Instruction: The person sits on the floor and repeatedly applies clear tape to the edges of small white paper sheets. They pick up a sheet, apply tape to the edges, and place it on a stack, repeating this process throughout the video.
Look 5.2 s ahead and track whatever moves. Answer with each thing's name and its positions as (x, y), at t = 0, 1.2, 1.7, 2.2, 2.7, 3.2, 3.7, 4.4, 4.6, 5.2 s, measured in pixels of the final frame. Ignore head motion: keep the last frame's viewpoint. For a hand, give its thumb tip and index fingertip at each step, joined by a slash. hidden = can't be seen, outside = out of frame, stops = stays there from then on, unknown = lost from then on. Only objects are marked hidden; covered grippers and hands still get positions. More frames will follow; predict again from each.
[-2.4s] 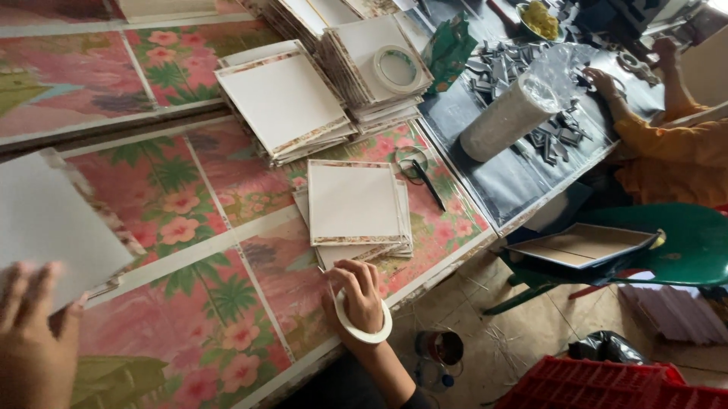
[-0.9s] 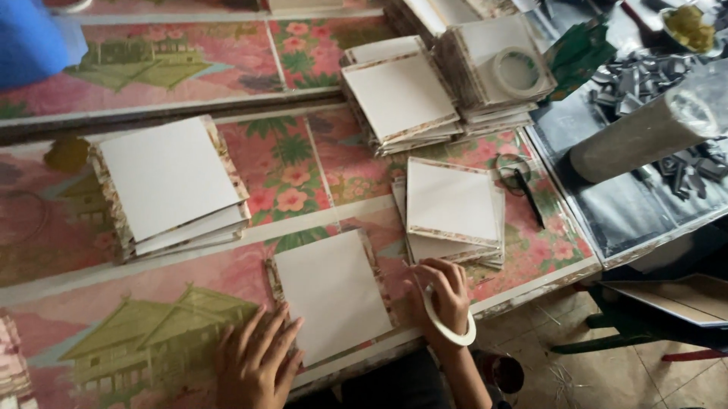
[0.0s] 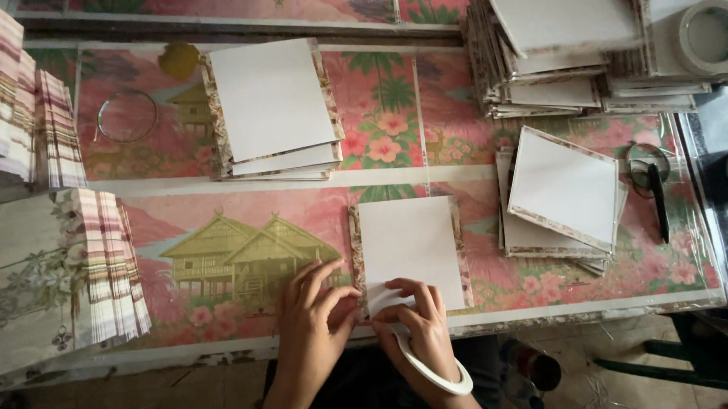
white sheet with floral edges: (407, 257) (406, 256) (408, 254) (419, 249) (412, 243) stops
thin white tape roll: (433, 365) (532, 342) (511, 348) (467, 354) (468, 375) (470, 372) (467, 378) (466, 344) (463, 345) (544, 288)
left hand: (356, 310)/(357, 298) (366, 318)/(354, 301) (359, 304)/(351, 289) (405, 301)/(393, 280) (387, 294)/(373, 278) (388, 301)/(377, 280) (389, 317)/(379, 277) (397, 319)/(380, 292) (410, 314)/(381, 290) (395, 320)/(379, 291)
right hand: (375, 321)/(378, 321) (478, 305)/(483, 304) (467, 304)/(473, 308) (416, 322)/(424, 317) (414, 341)/(421, 310) (416, 333)/(414, 333) (414, 341)/(413, 337) (410, 311)/(413, 309) (410, 312)/(414, 311) (491, 263)/(495, 259)

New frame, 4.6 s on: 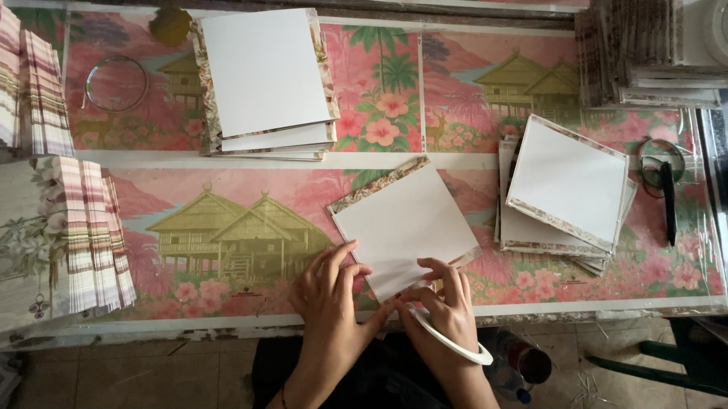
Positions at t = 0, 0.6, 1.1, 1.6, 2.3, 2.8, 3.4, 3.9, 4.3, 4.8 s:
thin white tape roll: (450, 337) (538, 286) (515, 289) (438, 329) (457, 343) (456, 348) (466, 358) (453, 367) (455, 357) (454, 342)
left hand: (398, 303)/(370, 278) (384, 308)/(369, 278) (380, 306)/(362, 273) (398, 285)/(379, 256) (372, 289)/(375, 264) (381, 293)/(377, 265) (379, 293)/(376, 259) (387, 295)/(378, 266) (384, 303)/(377, 264) (374, 300)/(376, 268)
right hand: (400, 302)/(403, 301) (486, 256)/(491, 253) (479, 263)/(483, 258) (412, 292)/(417, 305) (388, 309)/(388, 289) (392, 316)/(387, 315) (400, 319)/(408, 313) (411, 327)/(410, 314) (412, 308)/(412, 307) (406, 294)/(411, 296)

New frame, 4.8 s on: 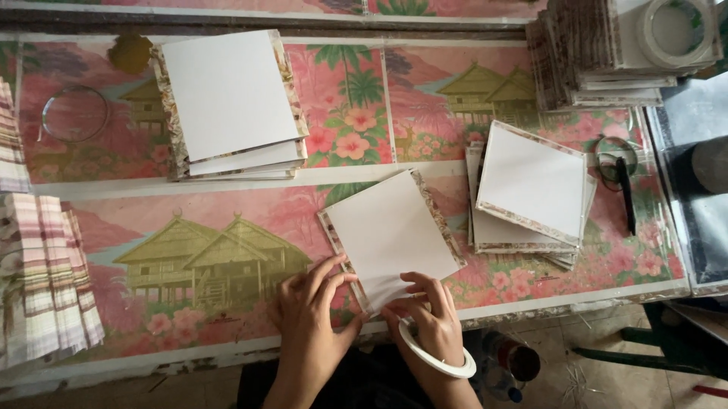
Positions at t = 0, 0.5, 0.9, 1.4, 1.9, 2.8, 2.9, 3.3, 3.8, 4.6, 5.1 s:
thin white tape roll: (437, 350) (456, 349) hidden hidden hidden hidden hidden hidden (418, 384) (426, 360) (430, 354)
left hand: (356, 314)/(356, 283) (370, 316)/(366, 311) (369, 310)/(368, 311) (341, 298)/(347, 303) (347, 303)/(350, 304) (323, 311)/(344, 305) (323, 311)/(345, 302) (327, 314)/(347, 302) (345, 310)/(341, 305) (351, 325)/(349, 317) (359, 328)/(348, 315)
right hand: (387, 306)/(392, 308) (384, 315)/(391, 306) (370, 317)/(370, 335) (359, 318)/(361, 334) (351, 315)/(360, 333) (376, 320)/(364, 321) (378, 321)/(366, 321) (378, 323)/(370, 330) (359, 345)/(364, 339) (372, 316)/(377, 316) (372, 313)/(379, 314)

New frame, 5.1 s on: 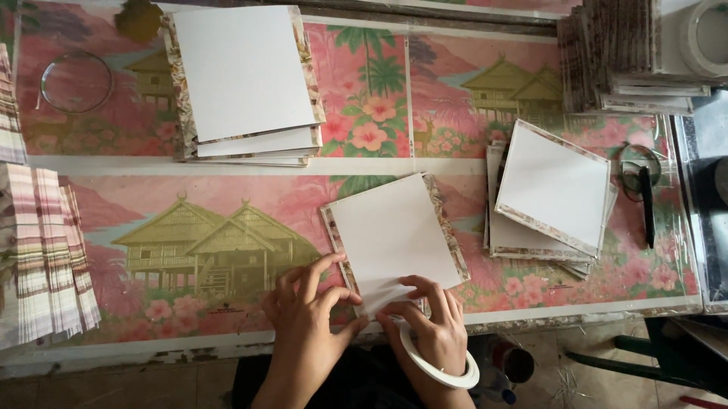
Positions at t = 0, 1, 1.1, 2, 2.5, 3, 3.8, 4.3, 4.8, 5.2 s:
white sheet with floral edges: (395, 244) (389, 248) (389, 248) (410, 249) (410, 247) (405, 245) (398, 248) (386, 238) (380, 235) (375, 235)
thin white tape roll: (439, 358) (528, 315) (526, 315) (430, 368) (445, 378) (451, 358) (535, 317) (501, 331) (504, 336) (509, 372)
left hand: (364, 325)/(355, 311) (357, 327)/(352, 315) (357, 327)/(352, 316) (374, 305)/(374, 302) (373, 316)/(371, 292) (375, 320)/(366, 318) (371, 323)/(357, 317) (340, 293)/(327, 283) (436, 290)/(447, 261) (439, 294)/(439, 255)
right hand: (381, 311)/(389, 312) (472, 278)/(477, 277) (473, 277)/(476, 276) (386, 324)/(389, 324) (391, 342)/(390, 326) (401, 310)/(406, 313) (483, 282)/(487, 281) (456, 297)/(459, 289) (460, 301)/(456, 290) (470, 326)/(468, 336)

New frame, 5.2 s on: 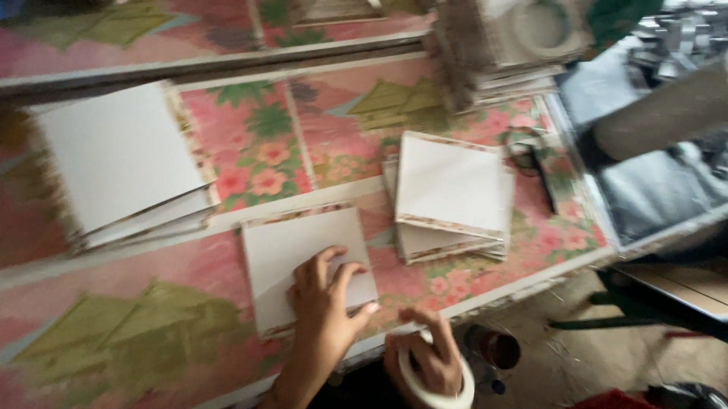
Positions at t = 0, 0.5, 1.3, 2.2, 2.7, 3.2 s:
white sheet with floral edges: (308, 268) (337, 328) (454, 175) stops
white sheet with floral edges: (119, 157) (119, 157) (139, 184) (298, 283) stops
thin white tape roll: (436, 371) (425, 389) (508, 328) (416, 369) (347, 381) (351, 379)
left hand: (374, 310)/(362, 274) (375, 375)/(393, 350) (163, 224)/(167, 213) (287, 339)/(293, 328) (274, 353)/(269, 345) (281, 356)/(270, 346)
right hand: (392, 337)/(394, 348) (388, 371)/(397, 350) (462, 270)/(487, 255) (369, 333)/(361, 327) (284, 364)/(288, 358) (297, 354)/(290, 336)

